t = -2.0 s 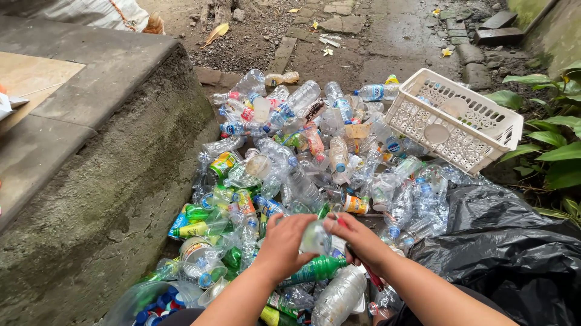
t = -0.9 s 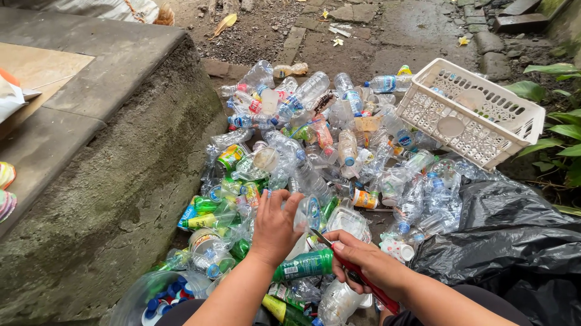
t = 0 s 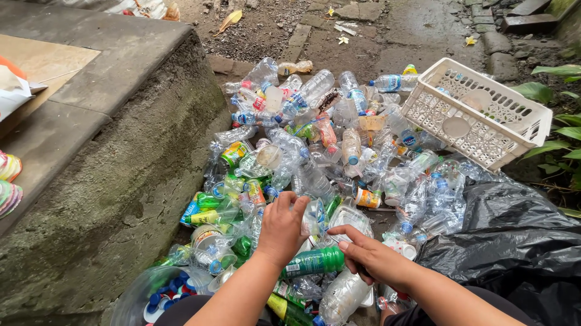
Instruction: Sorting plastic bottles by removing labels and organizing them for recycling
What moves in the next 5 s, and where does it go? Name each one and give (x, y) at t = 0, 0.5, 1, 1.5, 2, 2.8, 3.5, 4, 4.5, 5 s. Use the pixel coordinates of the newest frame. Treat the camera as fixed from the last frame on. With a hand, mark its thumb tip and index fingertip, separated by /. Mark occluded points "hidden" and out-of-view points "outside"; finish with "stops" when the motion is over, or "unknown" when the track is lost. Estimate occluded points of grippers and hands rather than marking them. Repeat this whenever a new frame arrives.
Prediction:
red utility knife: (363, 271) (366, 274) (366, 271) (368, 273) (367, 274) (355, 271) hidden hidden (348, 243) (344, 243)
clear plastic cup: (307, 220) (307, 219) (308, 217) (305, 213) (305, 214) (308, 217) (310, 217) (315, 222) (309, 232) (303, 228)
left hand: (300, 227)/(306, 200) (300, 218)/(306, 198) (300, 214)/(309, 199) (295, 219)/(299, 193) (297, 222)/(299, 194) (298, 223)/(304, 198) (304, 231)/(303, 203) (311, 247)/(309, 212) (299, 253)/(302, 223) (295, 252)/(306, 226)
right hand: (343, 242)/(328, 234) (341, 243)/(323, 230) (342, 244)/(322, 230) (344, 246)/(325, 228) (343, 248)/(324, 229) (336, 245)/(322, 225) (348, 234)/(338, 217) (351, 236)/(339, 215) (342, 246)/(330, 222) (338, 245)/(322, 226)

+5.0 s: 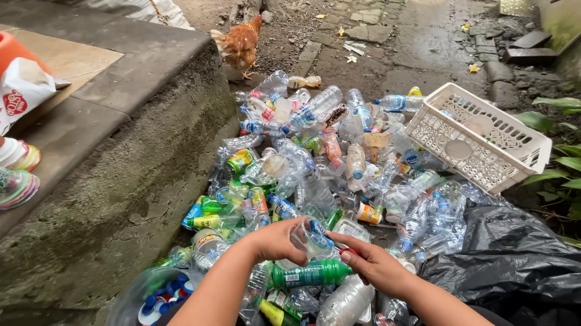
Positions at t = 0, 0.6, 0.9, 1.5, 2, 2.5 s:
red utility knife: (350, 254) (350, 255) (359, 257) (359, 267) (376, 271) (361, 265)
clear plastic cup: (310, 237) (307, 238) (319, 221) (314, 223) (314, 224) (319, 234)
left hand: (302, 260)/(313, 236) (299, 261)/(311, 240) (322, 238)/(311, 204) (320, 239)/(312, 213) (318, 245)/(315, 214) (324, 254)/(321, 224)
right hand: (344, 256)/(329, 237) (344, 258)/(329, 242) (350, 241)/(342, 229) (345, 247)/(333, 236) (356, 237)/(339, 220) (347, 248)/(333, 233)

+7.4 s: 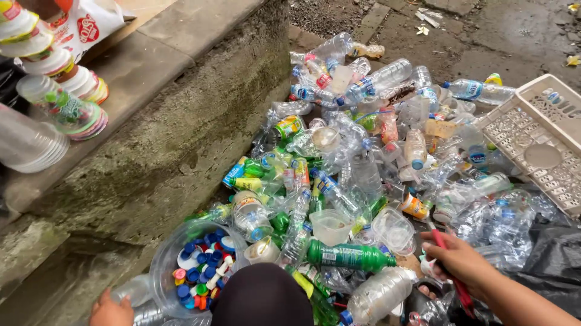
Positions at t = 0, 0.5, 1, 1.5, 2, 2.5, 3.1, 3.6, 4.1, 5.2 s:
red utility knife: (451, 267) (369, 211) (370, 203) (431, 231) (439, 272) (431, 275) (428, 279) (416, 266) (413, 250) (457, 244)
clear water bottle with blue neck ring: (343, 200) (342, 198) (342, 199) (369, 183) (376, 222) (392, 230) (383, 218) (368, 217) (377, 227) (374, 232)
blue bottle cap: (315, 173) (317, 173) (318, 177) (328, 139) (365, 156) (389, 164) (379, 161) (359, 146) (367, 161) (402, 193)
blue and orange bottle label: (328, 186) (328, 185) (328, 188) (353, 161) (369, 202) (387, 214) (377, 209) (360, 192) (370, 199) (376, 224)
right hand: (426, 249)/(419, 238) (356, 219)/(367, 209) (355, 211)/(363, 213) (411, 208)/(406, 215) (446, 236)/(424, 219) (431, 241)/(411, 211) (424, 244)/(404, 214) (412, 249)/(403, 216) (402, 248)/(398, 215) (435, 223)/(429, 205)

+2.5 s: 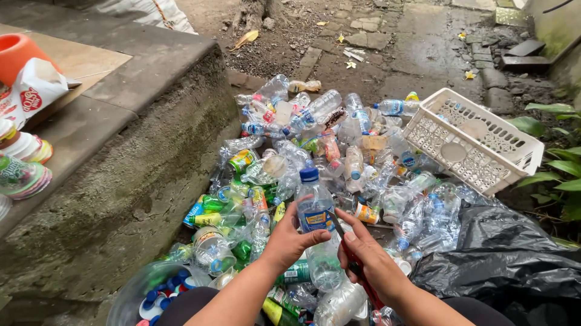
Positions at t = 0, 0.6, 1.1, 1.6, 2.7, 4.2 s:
red utility knife: (356, 264) (354, 269) (346, 260) (343, 246) (376, 232) (196, 233)
clear water bottle with blue neck ring: (319, 231) (311, 222) (301, 224) (311, 232) (308, 237) hidden
blue bottle cap: (309, 174) (302, 173) (286, 162) (294, 175) (328, 197) hidden
blue and orange bottle label: (316, 218) (308, 216) (295, 203) (304, 208) (312, 230) hidden
left hand: (326, 237)/(313, 198) (315, 221)/(304, 193) (293, 202)/(296, 197) (303, 207)/(308, 206) (324, 243)/(310, 212) (314, 219)/(316, 201)
right hand: (349, 233)/(334, 211) (344, 237)/(330, 216) (339, 245)/(331, 217) (333, 247)/(328, 217) (353, 218)/(351, 204) (165, 255)/(177, 250)

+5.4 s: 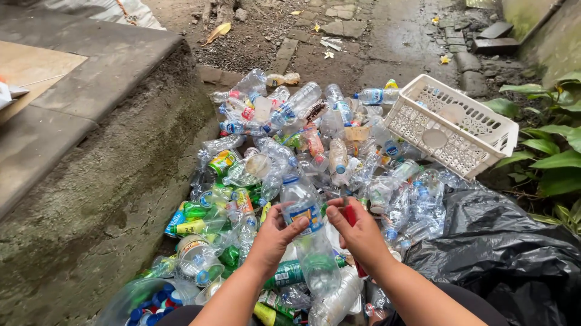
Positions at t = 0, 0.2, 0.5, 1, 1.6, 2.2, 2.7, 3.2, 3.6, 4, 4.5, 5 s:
red utility knife: (351, 222) (338, 258) (341, 268) (336, 266) (349, 257) (349, 267) (336, 253) (337, 256) (338, 258) (333, 251) (344, 258) (348, 256)
clear water bottle with blue neck ring: (309, 235) (299, 228) (298, 226) (295, 222) (299, 227) (295, 239) (293, 244) (293, 243) (293, 241) (299, 239) (299, 234) (300, 230)
blue and orange bottle label: (302, 217) (293, 213) (294, 213) (292, 214) (295, 218) (289, 214) (288, 213) (288, 212) (289, 212) (290, 212) (290, 213) (292, 209)
left hand: (304, 223)/(296, 207) (297, 218)/(283, 202) (301, 220)/(282, 203) (307, 223)/(278, 205) (300, 224)/(286, 199) (281, 216)/(286, 202) (278, 209)/(291, 202) (277, 209)/(293, 207) (276, 209)/(293, 203) (279, 210)/(288, 203) (292, 216)/(288, 197) (294, 218)/(285, 194)
right hand: (331, 211)/(329, 208) (327, 228)/(315, 207) (324, 228)/(311, 205) (322, 229)/(310, 204) (335, 215)/(323, 200) (322, 238)/(307, 205) (319, 247)/(308, 210) (322, 242)/(308, 210) (322, 241)/(307, 211) (319, 233)/(306, 206) (329, 223)/(313, 210) (334, 219)/(316, 204)

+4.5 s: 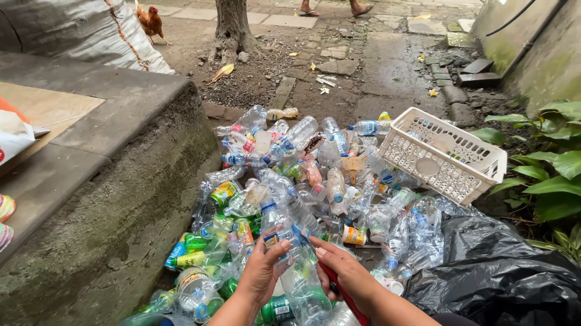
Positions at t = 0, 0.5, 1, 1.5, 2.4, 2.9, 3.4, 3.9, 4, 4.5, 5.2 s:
red utility knife: (338, 286) (341, 284) (337, 292) (338, 291) (337, 292) (348, 277) (338, 290) (337, 292) (337, 290) (336, 297) (348, 282)
clear water bottle with blue neck ring: (293, 263) (295, 259) (289, 251) (290, 247) (289, 249) (290, 253) (292, 254) (292, 249) (294, 250) (288, 252) (292, 268)
blue and orange bottle label: (284, 242) (286, 238) (282, 243) (285, 248) (283, 247) (312, 220) (282, 239) (286, 247) (288, 251) (300, 243) (309, 226)
left hand: (286, 245)/(282, 226) (288, 247)/(279, 224) (295, 252)/(276, 225) (301, 255)/(278, 224) (300, 253)/(276, 225) (279, 244)/(274, 220) (290, 246)/(273, 227) (302, 254)/(274, 230) (304, 257)/(277, 231) (297, 248)/(277, 225) (279, 253)/(291, 224)
right hand: (321, 251)/(306, 239) (326, 246)/(309, 232) (317, 252)/(303, 233) (320, 249)/(305, 234) (319, 250)/(304, 233) (335, 239)/(321, 228) (316, 255)/(303, 232) (320, 249)/(306, 230) (322, 249)/(306, 229) (317, 254)/(302, 240) (329, 242)/(314, 229)

